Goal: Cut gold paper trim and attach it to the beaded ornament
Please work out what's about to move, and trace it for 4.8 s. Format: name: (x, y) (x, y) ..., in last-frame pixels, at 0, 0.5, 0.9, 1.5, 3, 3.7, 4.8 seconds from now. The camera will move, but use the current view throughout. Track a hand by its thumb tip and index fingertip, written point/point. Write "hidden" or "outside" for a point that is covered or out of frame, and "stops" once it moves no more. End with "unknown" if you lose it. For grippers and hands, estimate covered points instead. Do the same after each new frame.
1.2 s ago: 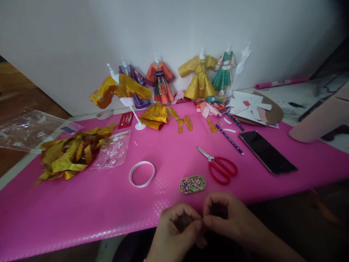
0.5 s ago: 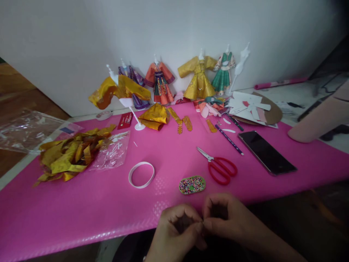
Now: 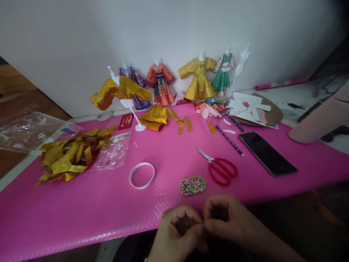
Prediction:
left hand: (212, 226)/(201, 232) (211, 227)/(202, 234) (212, 229)/(202, 235) (212, 228)/(203, 234) (196, 221)/(199, 232) (196, 222)/(202, 235) (206, 222)/(200, 231)
right hand: (203, 230)/(206, 228) (203, 231)/(206, 229) (203, 233)/(206, 231) (203, 231)/(206, 231) (212, 220)/(207, 230) stops

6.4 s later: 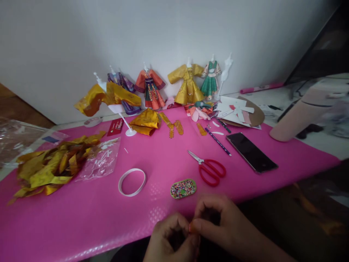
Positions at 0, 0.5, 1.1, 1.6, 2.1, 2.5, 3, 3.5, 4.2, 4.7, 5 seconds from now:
gold paper trim strip: (190, 229) (191, 231) (190, 227) (188, 226) (189, 227) (191, 228) (191, 230) (194, 238) (194, 242) stops
left hand: (196, 233)/(189, 242) (198, 235)/(188, 242) (198, 230)/(189, 238) (195, 230)/(189, 239) (200, 231)/(192, 237) (202, 228)/(191, 237) (194, 223)/(190, 228) (197, 226)/(192, 237) (197, 229)/(191, 239) stops
right hand: (193, 226)/(196, 230) (194, 222)/(195, 230) (195, 224)/(197, 230) (193, 223)/(198, 226) (194, 225)/(198, 230) (196, 225)/(197, 231) (192, 227)/(197, 233) (193, 229)/(197, 234) (194, 232)/(197, 235) stops

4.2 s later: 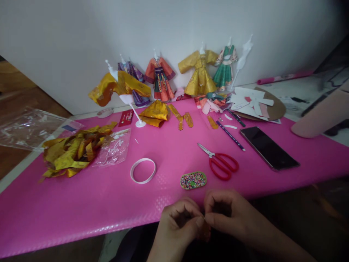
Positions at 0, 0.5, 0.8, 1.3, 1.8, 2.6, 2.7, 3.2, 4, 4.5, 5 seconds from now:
left hand: (209, 219)/(203, 228) (209, 219)/(203, 230) (211, 220)/(204, 229) (213, 220)/(205, 230) (209, 219)/(203, 229) (202, 215)/(203, 227) (201, 215)/(204, 226) (200, 216)/(204, 227) (204, 217)/(207, 228) (208, 215)/(206, 226) (201, 209)/(199, 216)
right hand: (205, 221)/(208, 224) (205, 222)/(207, 223) (205, 223)/(208, 224) (205, 224)/(209, 224) (208, 219)/(210, 220) (214, 216)/(210, 226) (215, 215)/(210, 226) (218, 213)/(212, 226) (219, 212)/(216, 228) (218, 212)/(215, 227) (208, 215)/(209, 228)

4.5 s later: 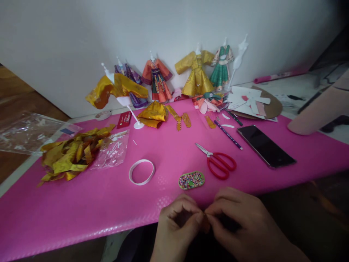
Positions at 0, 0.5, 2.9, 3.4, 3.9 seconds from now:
gold paper trim strip: (206, 224) (202, 224) (125, 237) (126, 240) (141, 228)
left hand: (205, 214)/(203, 225) (198, 209)/(196, 215) (138, 216)/(137, 229) (145, 217)/(145, 227) (156, 218)/(158, 216)
right hand: (215, 211)/(212, 226) (205, 215)/(206, 227) (178, 229)/(178, 221) (181, 240)/(174, 234) (162, 202)/(157, 182)

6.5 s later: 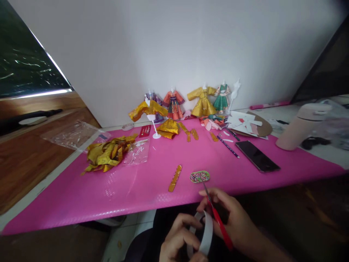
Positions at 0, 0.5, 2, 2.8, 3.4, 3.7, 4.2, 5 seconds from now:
white tape roll: (200, 235) (191, 231) (201, 235) (176, 230) (179, 232) (182, 235) (182, 235) (152, 205)
red-handled scissors: (216, 214) (208, 209) (210, 216) (220, 229) (217, 233) (217, 235) (218, 236) (219, 219)
right hand: (202, 221)/(198, 197) (200, 229)/(193, 203) (208, 236)/(195, 213) (222, 258)/(209, 244) outside/(210, 261) outside/(207, 261) outside/(209, 261) (228, 231)/(207, 211)

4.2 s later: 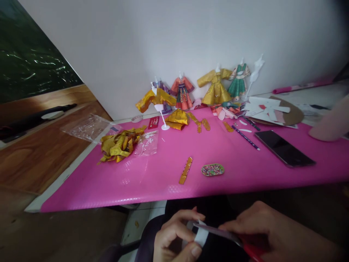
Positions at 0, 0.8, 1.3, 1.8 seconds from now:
white tape roll: (196, 236) (162, 198) (163, 187) (163, 178)
red-handled scissors: (239, 240) (238, 220) (237, 222) (236, 228)
left hand: (200, 251)/(200, 250) (170, 197)/(169, 202) (178, 183)/(179, 182) (202, 216)/(210, 222)
right hand: outside (248, 231)/(223, 208) (254, 227)/(221, 210) (254, 230)/(223, 216)

